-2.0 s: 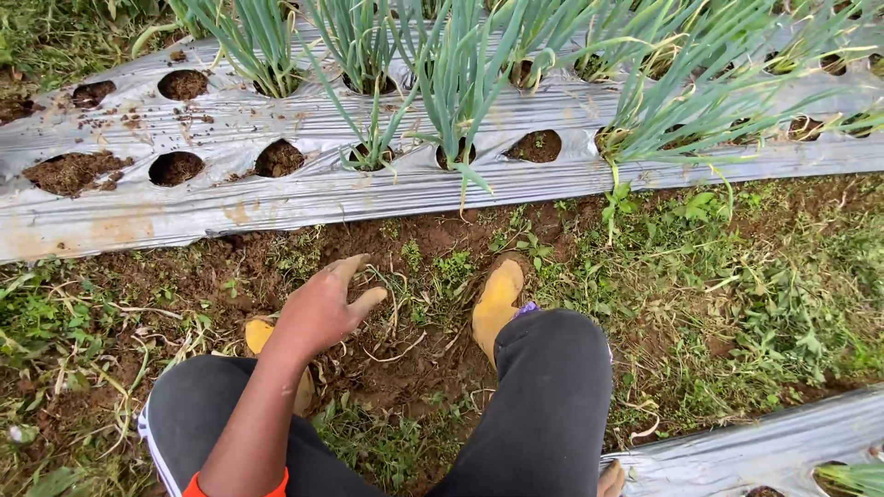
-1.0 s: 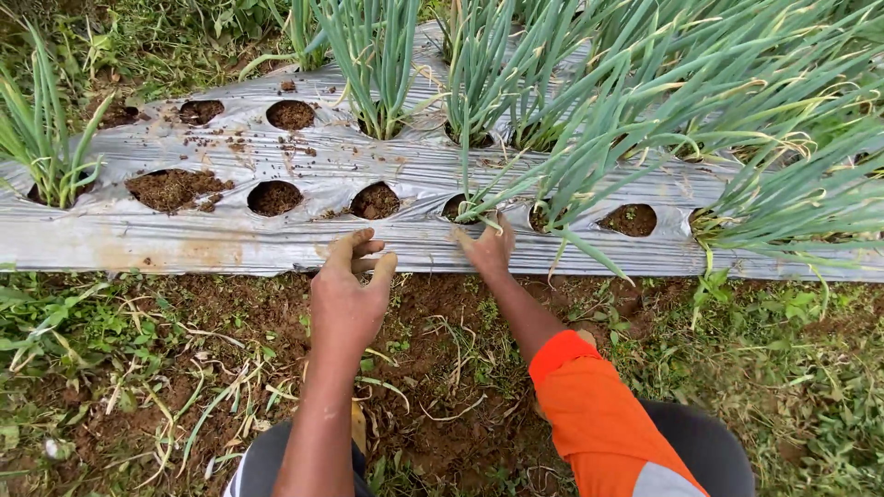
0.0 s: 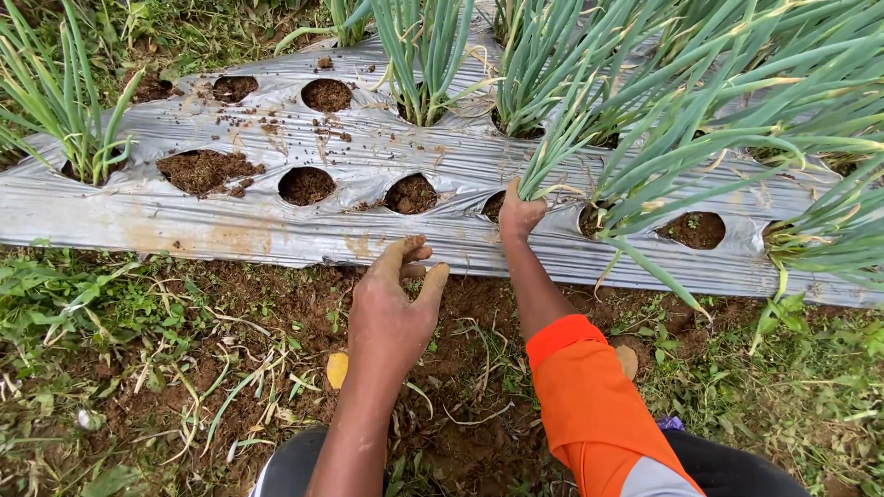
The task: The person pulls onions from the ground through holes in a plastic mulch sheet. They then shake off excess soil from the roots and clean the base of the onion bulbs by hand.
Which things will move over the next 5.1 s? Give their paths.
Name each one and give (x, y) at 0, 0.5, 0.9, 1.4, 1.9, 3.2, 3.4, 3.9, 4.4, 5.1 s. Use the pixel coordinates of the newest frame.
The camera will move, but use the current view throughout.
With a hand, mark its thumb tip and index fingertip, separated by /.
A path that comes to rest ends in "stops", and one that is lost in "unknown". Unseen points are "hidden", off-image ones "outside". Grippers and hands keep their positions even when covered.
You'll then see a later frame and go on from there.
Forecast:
bunch of green onions: (541, 166) (541, 163) (593, 155) (643, 112) (542, 405) (476, 311) (468, 308) (461, 324) (464, 326) (459, 316)
left hand: (442, 270)/(419, 245) (441, 269)/(421, 244) (460, 277)/(436, 250) (471, 284)/(448, 258) (505, 285)/(509, 302) (374, 261)/(345, 248) (361, 259)/(329, 244) (371, 260)/(339, 241) (374, 258)/(344, 242) (378, 261)/(346, 242)
right hand: (516, 181)/(522, 195) (517, 178)/(523, 191) (541, 148)/(555, 164) (576, 97)/(596, 102) (477, 326)/(485, 307) (460, 277)/(461, 277) (456, 275)/(460, 283) (458, 287)/(460, 296) stops

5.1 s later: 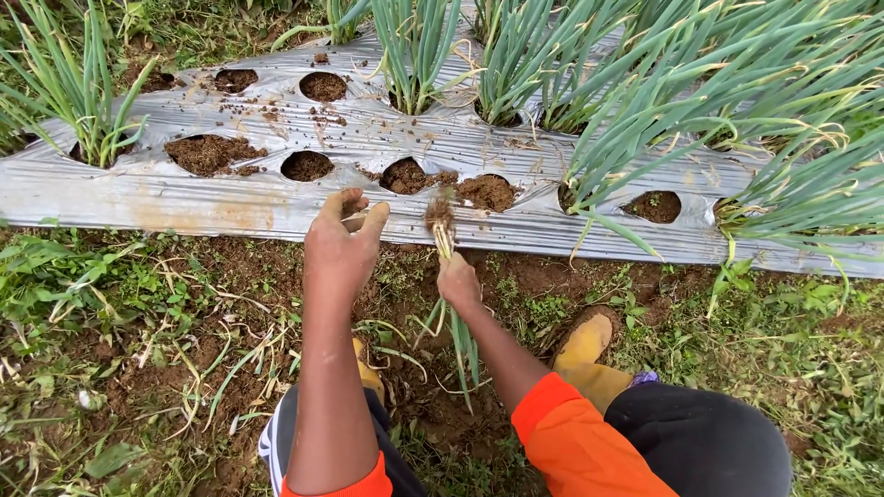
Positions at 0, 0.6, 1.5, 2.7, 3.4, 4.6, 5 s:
bunch of green onions: (452, 283) (463, 279) (519, 276) (525, 317) (527, 319) (493, 294) (506, 305)
left hand: (388, 208)/(358, 197) (390, 214)/(363, 205) (521, 234)/(478, 218) (545, 273)/(528, 253) (534, 266)/(536, 254) (535, 279)/(498, 247) (530, 284)/(513, 259)
right hand: (446, 263)/(447, 273) (455, 259)/(455, 267) (535, 264)/(535, 230) (565, 249)/(565, 236) (585, 230)/(583, 229) (573, 272)/(571, 229) (544, 275)/(548, 240)

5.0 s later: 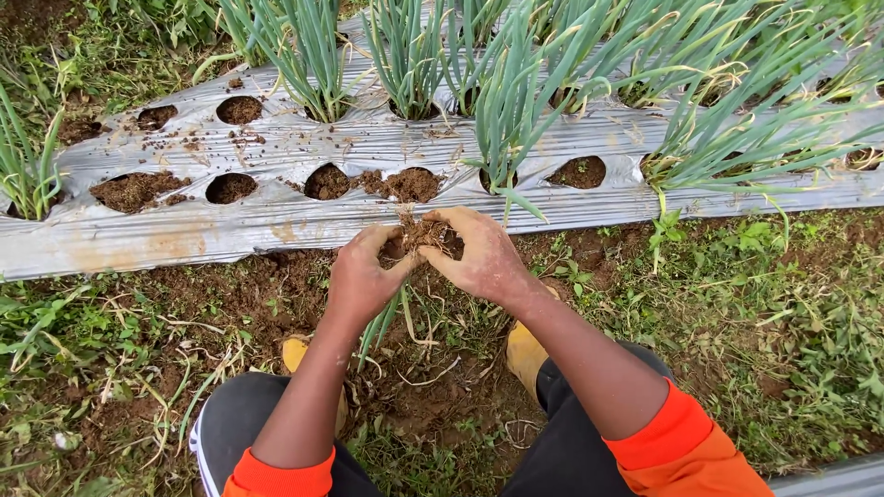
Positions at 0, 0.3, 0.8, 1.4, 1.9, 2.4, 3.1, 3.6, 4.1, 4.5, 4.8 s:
bunch of green onions: (395, 286) (399, 287) (400, 289) (421, 288) (434, 301) (440, 307) (426, 292) (432, 309) (428, 310) (419, 294) (414, 288)
left hand: (415, 262)/(401, 241) (414, 258)/(406, 242) (414, 265)/(411, 254) (429, 269)/(419, 239) (427, 257)/(417, 253) (433, 258)/(425, 257) (407, 246)/(401, 238) (416, 248)/(410, 243) (414, 253)/(406, 249) (414, 255)/(404, 229) (420, 252)/(389, 217)
right hand: (426, 252)/(425, 217) (433, 239)/(430, 224) (448, 237)/(442, 224) (440, 244)/(432, 233) (434, 237)/(432, 229) (438, 235)/(439, 231) (441, 251)/(437, 220) (431, 243)/(431, 237) (432, 245)/(431, 245) (433, 244)/(433, 242) (438, 239)/(436, 236)

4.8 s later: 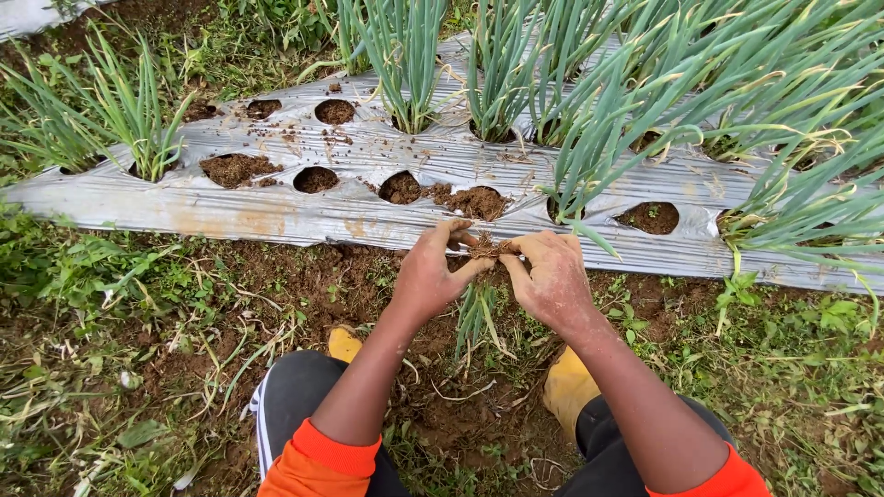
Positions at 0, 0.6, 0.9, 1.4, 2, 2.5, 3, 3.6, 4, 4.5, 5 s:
bunch of green onions: (477, 298) (474, 296) (474, 295) (475, 295) (470, 293) (470, 293) (469, 294) (465, 301) (467, 306) (475, 310) (463, 317)
left hand: (490, 265)/(465, 227) (487, 265)/(472, 243) (483, 266)/(471, 243) (482, 266)/(472, 243) (477, 267)/(468, 243) (475, 266)/(468, 244) (473, 265)/(469, 245) (476, 260)/(471, 247) (479, 259)/(472, 249) (473, 265)/(470, 250) (463, 273)/(468, 255)
right hand: (505, 256)/(504, 253) (506, 257)/(504, 250) (506, 256)/(502, 250) (504, 255)/(502, 247) (501, 258)/(499, 246) (501, 258)/(500, 248) (500, 257)/(498, 248) (497, 259)/(494, 250) (496, 258)/(491, 250) (493, 259)/(487, 257) (489, 268)/(487, 268)

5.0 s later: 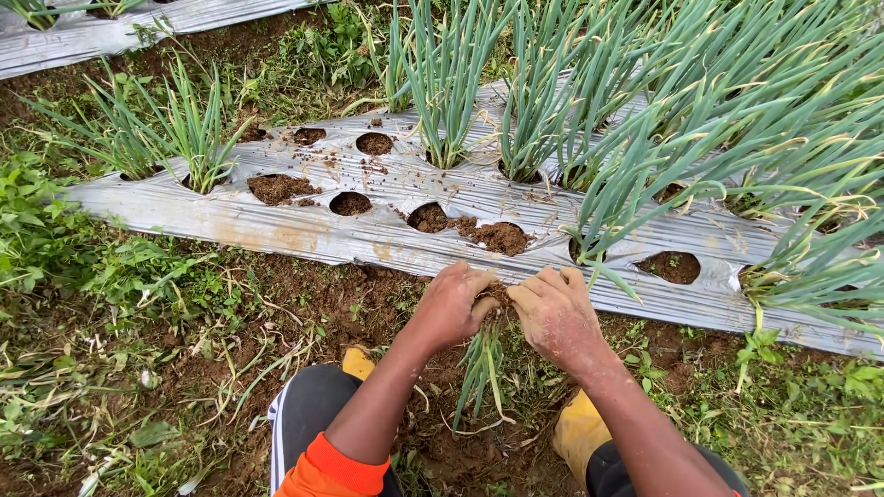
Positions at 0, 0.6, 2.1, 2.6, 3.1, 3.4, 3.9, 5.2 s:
bunch of green onions: (485, 345) (470, 322) (448, 317) (466, 297) (494, 339) (505, 328) (523, 326) (498, 325)
left hand: (490, 302)/(495, 286) (469, 286)/(469, 268) (470, 276)/(460, 258) (466, 261)/(461, 251) (505, 290)/(503, 286) (507, 285)/(515, 275) (432, 255)/(438, 234) (507, 286)/(500, 277)
right hand: (513, 300)/(511, 300) (557, 268)/(551, 262) (537, 282)/(540, 288) (505, 302)/(509, 278) (472, 319)/(483, 293) (481, 322)/(490, 295) (495, 311)/(522, 275) (511, 286)/(511, 273)

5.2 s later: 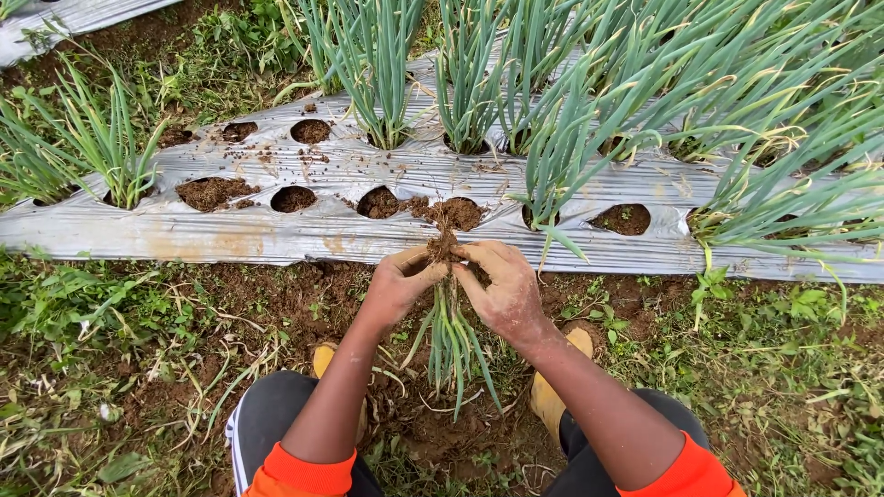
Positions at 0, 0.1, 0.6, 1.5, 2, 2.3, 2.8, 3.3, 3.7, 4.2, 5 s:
bunch of green onions: (446, 306) (436, 313) (455, 283) (439, 277) (441, 263) (441, 263) (459, 278) (472, 316) stops
left hand: (450, 266)/(445, 257) (449, 272)/(444, 257) (429, 261)/(413, 241) (430, 256)/(426, 240) (432, 254)/(436, 238) (425, 249)/(431, 235) (424, 250)/(434, 235) (444, 280)/(440, 236) (438, 261)/(452, 255) (432, 257)/(444, 258) (415, 246)/(426, 241)
right hand: (455, 265)/(452, 252) (462, 257)/(460, 245) (456, 281)/(454, 259) (457, 276)/(445, 257) (461, 274)/(449, 258) (462, 275)/(450, 259) (442, 296)/(445, 256) (439, 296)/(432, 274) (436, 293)/(433, 294) (440, 297)/(429, 287) (431, 298)/(434, 309)

